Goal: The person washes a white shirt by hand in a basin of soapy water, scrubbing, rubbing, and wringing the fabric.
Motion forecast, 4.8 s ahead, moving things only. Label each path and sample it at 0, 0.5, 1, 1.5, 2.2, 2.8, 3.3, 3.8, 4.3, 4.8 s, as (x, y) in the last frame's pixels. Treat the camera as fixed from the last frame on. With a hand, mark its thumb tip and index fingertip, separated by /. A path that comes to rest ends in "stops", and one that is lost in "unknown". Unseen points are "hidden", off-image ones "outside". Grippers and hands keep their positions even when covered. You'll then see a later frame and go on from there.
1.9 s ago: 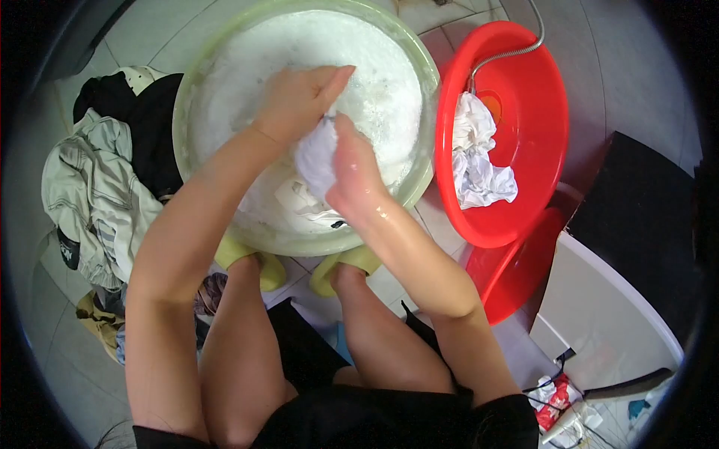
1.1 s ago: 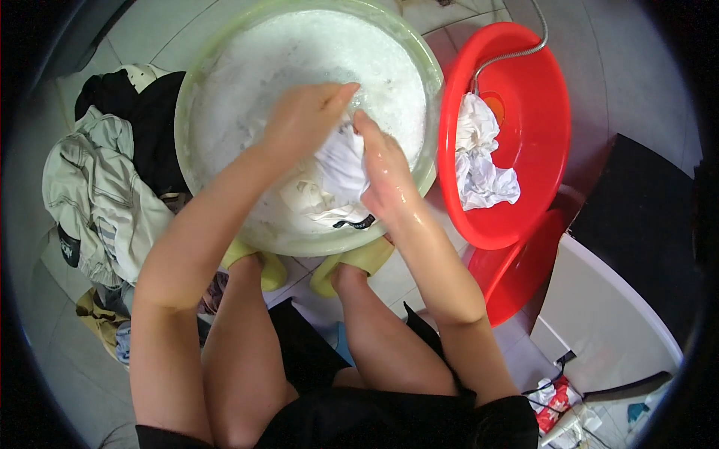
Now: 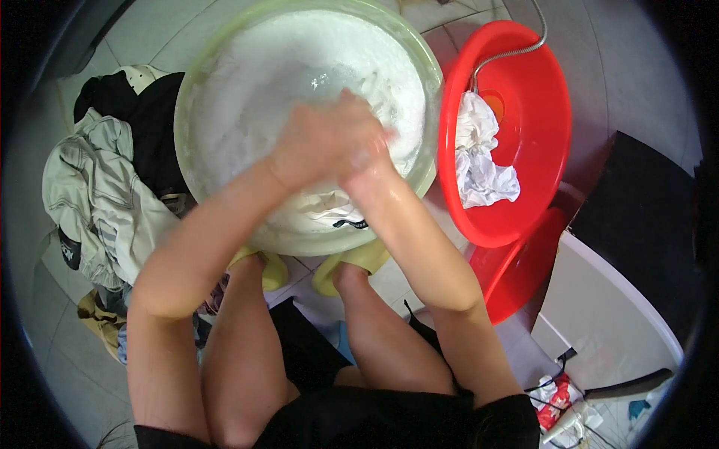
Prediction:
white shirt with black label: (320, 200) (322, 180) (334, 167) (329, 165) (301, 148) (323, 178) (333, 163) (320, 194) (328, 178) (339, 160)
left hand: (372, 145)/(365, 138) (351, 102)/(334, 119) (332, 96)/(320, 108) (316, 114)/(312, 115) (412, 170)/(386, 164) (360, 119)/(336, 127) (323, 117)/(315, 106) (375, 143)/(357, 135) (355, 110)/(337, 123) (324, 132)/(332, 114)
right hand: (344, 93)/(317, 99) (343, 115)/(317, 120) (366, 97)/(341, 108) (349, 117)/(349, 108) (369, 121)/(340, 115) (350, 117)/(323, 121) (359, 115)/(361, 109) (356, 95)/(338, 120) (349, 120)/(327, 124) (362, 154)/(377, 130)

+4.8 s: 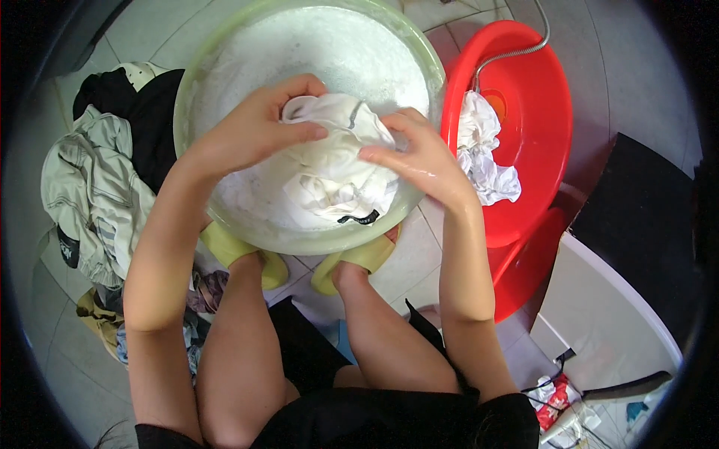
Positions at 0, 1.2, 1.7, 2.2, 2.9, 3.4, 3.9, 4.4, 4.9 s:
white shirt with black label: (337, 159) (327, 200) (290, 150) (277, 150) (333, 166) (316, 174) (322, 185) (284, 153) (285, 155)
left hand: (322, 131)/(330, 114) (374, 125)/(363, 123) (408, 154)/(381, 153) (379, 153)/(363, 141) (313, 110)/(309, 100) (349, 90)/(338, 100) (364, 111)/(336, 125) (388, 153)/(368, 158) (388, 156)/(364, 160)
right hand: (360, 153)/(375, 129) (357, 106)/(338, 109) (352, 119)/(328, 125) (348, 125)/(326, 125) (349, 119)/(359, 103) (339, 115)/(315, 122) (345, 124)/(318, 130) (352, 123)/(328, 129) (354, 126)/(338, 126)

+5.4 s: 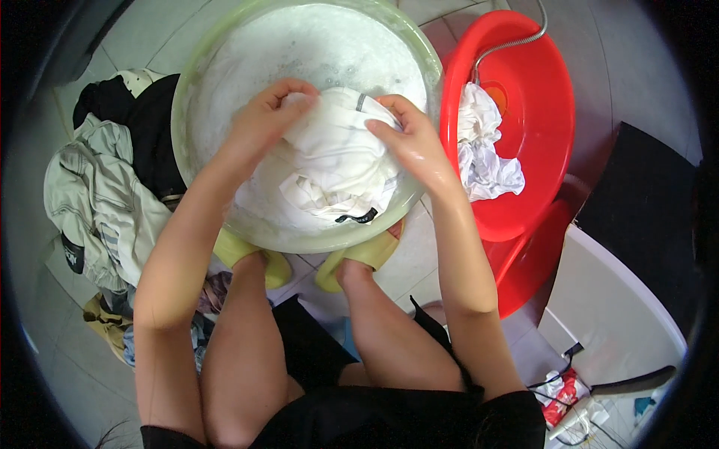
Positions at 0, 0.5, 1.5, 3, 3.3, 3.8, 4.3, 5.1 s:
white shirt with black label: (337, 155) (327, 170) (293, 152) (318, 170) (331, 200) (316, 174) (331, 164) (318, 175)
left hand: (301, 90)/(306, 100) (300, 113)/(295, 100) (386, 158)/(355, 153) (326, 105)/(318, 102) (365, 124)/(353, 123) (364, 97)/(342, 108) (333, 88)/(328, 106) (360, 113)/(351, 109)
right hand: (363, 126)/(363, 108) (349, 113)/(354, 114) (345, 130)/(328, 129) (335, 102)/(336, 105) (343, 98)/(325, 98) (346, 108)/(328, 122) (353, 118)/(346, 119) (359, 91)/(336, 110)

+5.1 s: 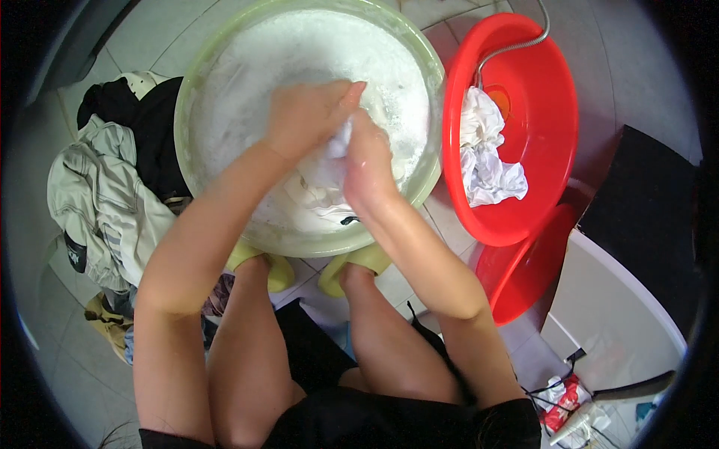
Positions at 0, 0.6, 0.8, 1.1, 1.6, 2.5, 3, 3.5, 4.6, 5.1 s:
white shirt with black label: (322, 180) (296, 155) (326, 188) (287, 158) (352, 156) (310, 137) (322, 165) (332, 148) (329, 173) (325, 169)
left hand: (364, 118)/(356, 114) (399, 162)/(377, 163) (364, 128)/(350, 133) (395, 150)/(376, 148) (317, 119)/(309, 111) (279, 74)/(298, 87) (266, 122)/(281, 119) (302, 171)/(314, 136) (331, 152)/(329, 132) (280, 202)/(281, 186)
right hand: (363, 96)/(341, 115) (365, 123)/(351, 143) (359, 126)/(347, 144) (370, 125)/(351, 140) (431, 110)/(413, 120) (385, 176)/(396, 151) (399, 166)/(402, 142) (376, 176)/(386, 122) (370, 166)/(374, 144) (350, 179)/(359, 166)

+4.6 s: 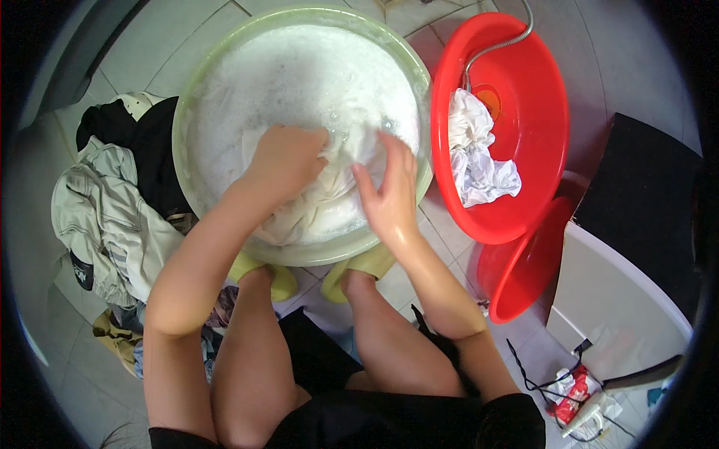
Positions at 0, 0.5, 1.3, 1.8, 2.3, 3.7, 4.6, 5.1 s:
white shirt with black label: (322, 183) (319, 180) (320, 186) (336, 174) (326, 159) (324, 203) (317, 178) (286, 168)
left hand: (323, 162)/(320, 143) (276, 215)/(276, 198) (338, 142)/(338, 123) (305, 175)/(301, 165) (306, 107)/(312, 79) (358, 115)/(342, 121) (323, 114)/(311, 101) (385, 144)/(369, 137)
right hand: (362, 173)/(364, 152) (343, 188)/(352, 174) (373, 181)/(371, 135) (381, 147)/(386, 128) (383, 123)/(367, 111) (365, 121)/(334, 128) (352, 122)/(347, 113) (360, 93)/(337, 100)

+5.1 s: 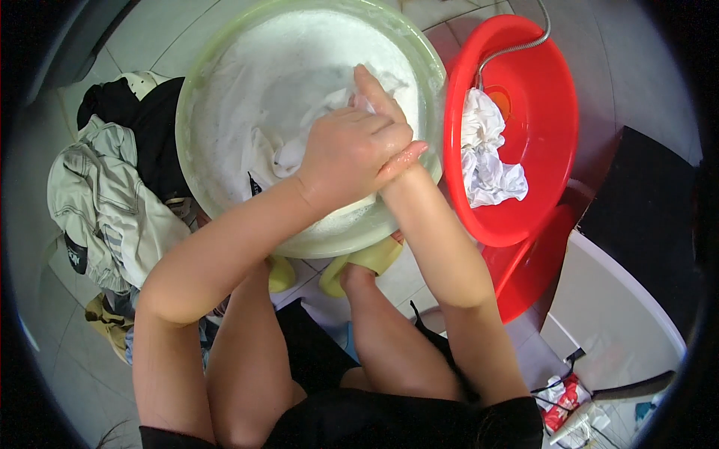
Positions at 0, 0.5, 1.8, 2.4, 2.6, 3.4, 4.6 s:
white shirt with black label: (289, 157) (320, 198) (330, 163) (311, 178) (299, 167) (298, 172) (312, 181)
left hand: (396, 138)/(379, 130) (384, 131)/(367, 136) (326, 110)/(315, 109) (371, 104)/(349, 115) (394, 163)/(377, 165) (428, 187)/(402, 190) (378, 102)/(355, 109)
right hand: (370, 84)/(346, 89) (366, 121)/(350, 131) (354, 122)/(362, 116) (353, 109)/(331, 122) (360, 124)/(344, 123) (361, 144)/(348, 134) (363, 97)/(347, 123)

